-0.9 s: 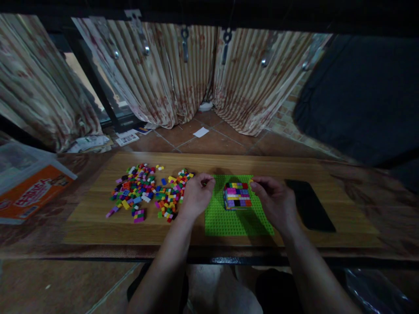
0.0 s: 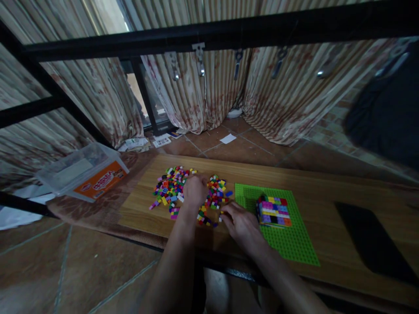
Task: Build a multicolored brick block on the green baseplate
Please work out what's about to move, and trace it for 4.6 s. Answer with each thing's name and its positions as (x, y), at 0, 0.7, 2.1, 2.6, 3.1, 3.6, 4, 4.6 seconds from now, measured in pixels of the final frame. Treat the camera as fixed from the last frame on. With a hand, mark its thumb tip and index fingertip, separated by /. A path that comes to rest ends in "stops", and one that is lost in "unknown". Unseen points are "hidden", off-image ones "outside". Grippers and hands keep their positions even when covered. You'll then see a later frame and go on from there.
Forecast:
small yellow brick: (222, 213) (227, 210) (230, 190) (239, 195) (229, 206) (224, 215) stops
left hand: (202, 183)/(207, 181) (211, 184)/(215, 182) (219, 186)/(224, 187) (229, 189)/(231, 187) (212, 180)/(213, 178) (202, 176)/(204, 174) stops
right hand: (224, 214)/(220, 216) (231, 211)/(225, 213) (227, 192)/(226, 190) (239, 200)/(234, 193) (233, 206)/(225, 205) (234, 194)/(228, 191) (226, 191)/(221, 183) (223, 192)/(220, 186)

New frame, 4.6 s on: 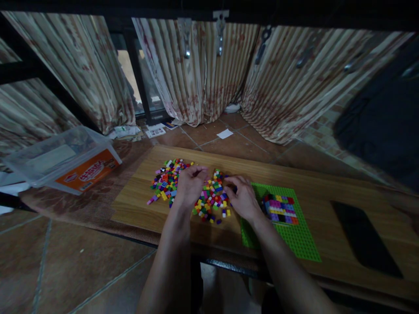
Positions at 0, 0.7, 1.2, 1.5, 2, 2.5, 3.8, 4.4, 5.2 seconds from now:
small orange brick: hidden hidden hidden hidden hidden hidden hidden (230, 188) (313, 181)
left hand: (209, 171)/(210, 171) (209, 172)/(211, 177) (222, 167)/(220, 181) (225, 171)/(223, 184) (218, 174)/(219, 186) (219, 177)/(219, 187) (225, 181)/(223, 195) (215, 182)/(215, 195) (245, 183)/(252, 183)
right hand: (226, 187)/(223, 182) (221, 189)/(220, 180) (225, 184)/(229, 171) (226, 181)/(226, 179) (224, 186)/(221, 182) (225, 186)/(223, 183) (226, 184)/(228, 187) (232, 185)/(232, 187) (308, 185)/(313, 182)

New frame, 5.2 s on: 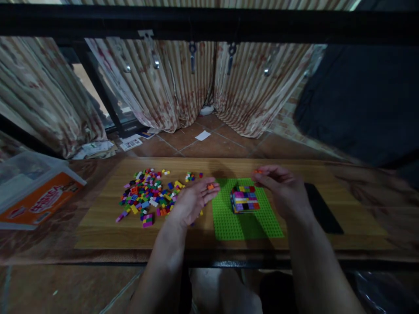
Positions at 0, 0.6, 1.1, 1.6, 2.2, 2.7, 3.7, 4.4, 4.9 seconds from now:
small orange brick: (258, 171) (254, 188) (243, 190) (243, 193) stops
small orange brick: (211, 187) (230, 185) hidden hidden hidden (232, 187) (232, 188) (232, 188) (229, 178)
left hand: (208, 182)/(214, 181) (233, 187)/(232, 182) (232, 190)/(234, 185) (233, 191)/(235, 186) (233, 191)/(236, 187) (232, 192)/(235, 188) (232, 192)/(236, 187) (231, 191)/(235, 188) (232, 183)/(230, 175)
right hand: (254, 175)/(259, 172) (258, 190)/(257, 188) (250, 192)/(245, 193) (246, 195)/(245, 199) (248, 196)/(245, 197) (248, 197)/(245, 194) (250, 194)/(244, 193) (247, 194)/(243, 198) (259, 189)/(253, 186)

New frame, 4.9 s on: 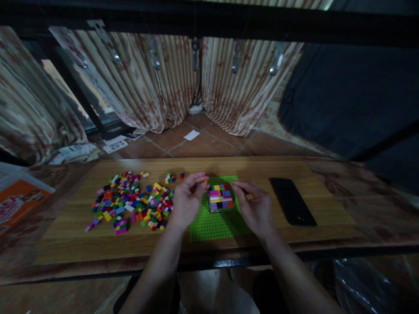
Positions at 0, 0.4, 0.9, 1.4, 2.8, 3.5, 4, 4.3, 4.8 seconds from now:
small orange brick: (206, 179) (221, 188) (224, 194) (220, 196) stops
left hand: (208, 184)/(207, 175) (220, 193)/(223, 177) (205, 188)/(207, 179) (213, 190)/(215, 184) (222, 190)/(222, 186) (154, 170)/(157, 172) (145, 176)/(147, 176) (145, 177)/(146, 177) (149, 176)/(150, 177)
right hand: (235, 188)/(229, 185) (224, 192)/(223, 186) (229, 194)/(227, 193) (226, 194)/(222, 195) (237, 184)/(234, 182) (186, 207)/(177, 205) (172, 206)/(174, 199) (177, 205)/(174, 198) (174, 203)/(173, 198)

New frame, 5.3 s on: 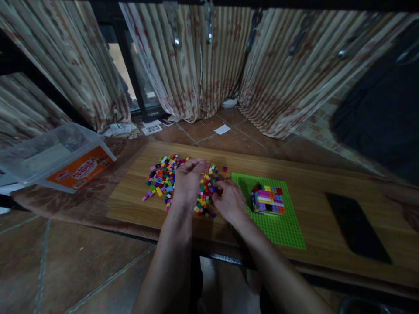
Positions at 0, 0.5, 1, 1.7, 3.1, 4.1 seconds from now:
small lavender brick: hidden (219, 179) (241, 177) (292, 185) (274, 190) (276, 186)
left hand: (210, 160)/(207, 162) (214, 166)/(212, 168) (245, 177)/(243, 177) (264, 180)/(258, 178) (259, 181)/(257, 180) (283, 187)/(279, 185)
right hand: (216, 193)/(212, 187) (222, 185)/(219, 181) (242, 180)/(240, 177) (296, 187)/(291, 184) (277, 189)/(274, 187) (279, 192)/(278, 187)

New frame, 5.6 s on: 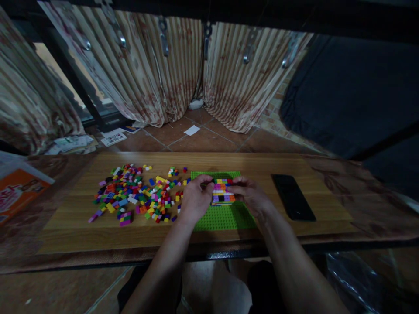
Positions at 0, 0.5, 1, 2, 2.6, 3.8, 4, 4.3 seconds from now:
small yellow brick: hidden hidden hidden (177, 187) (236, 186) (233, 186) stops
left hand: (213, 184)/(215, 181) (199, 177)/(200, 173) (135, 166)/(136, 165) (126, 168)/(128, 167) (202, 181)/(202, 179) (211, 185)/(214, 183) stops
right hand: (226, 188)/(233, 184) (259, 168)/(263, 173) (192, 191)/(193, 193) (175, 193)/(176, 191) (236, 189)/(235, 187) (235, 187)/(233, 184) (232, 186)/(232, 185) (231, 185)/(232, 185)

